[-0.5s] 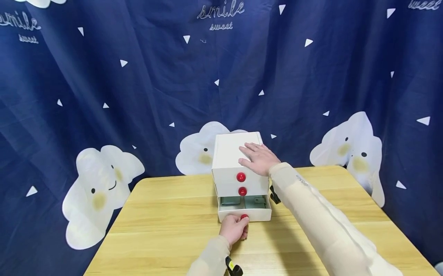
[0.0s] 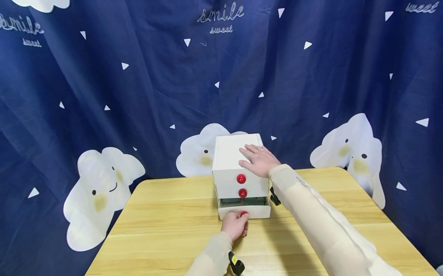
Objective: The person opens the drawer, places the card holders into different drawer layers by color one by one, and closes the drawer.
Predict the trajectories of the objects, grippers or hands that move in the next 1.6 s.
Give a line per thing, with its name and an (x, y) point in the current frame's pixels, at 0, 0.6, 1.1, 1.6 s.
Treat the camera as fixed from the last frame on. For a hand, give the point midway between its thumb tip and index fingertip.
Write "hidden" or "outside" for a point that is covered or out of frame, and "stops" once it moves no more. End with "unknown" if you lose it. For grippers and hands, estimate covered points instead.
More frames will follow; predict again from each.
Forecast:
left hand: (247, 222) (246, 214) (246, 211) unknown

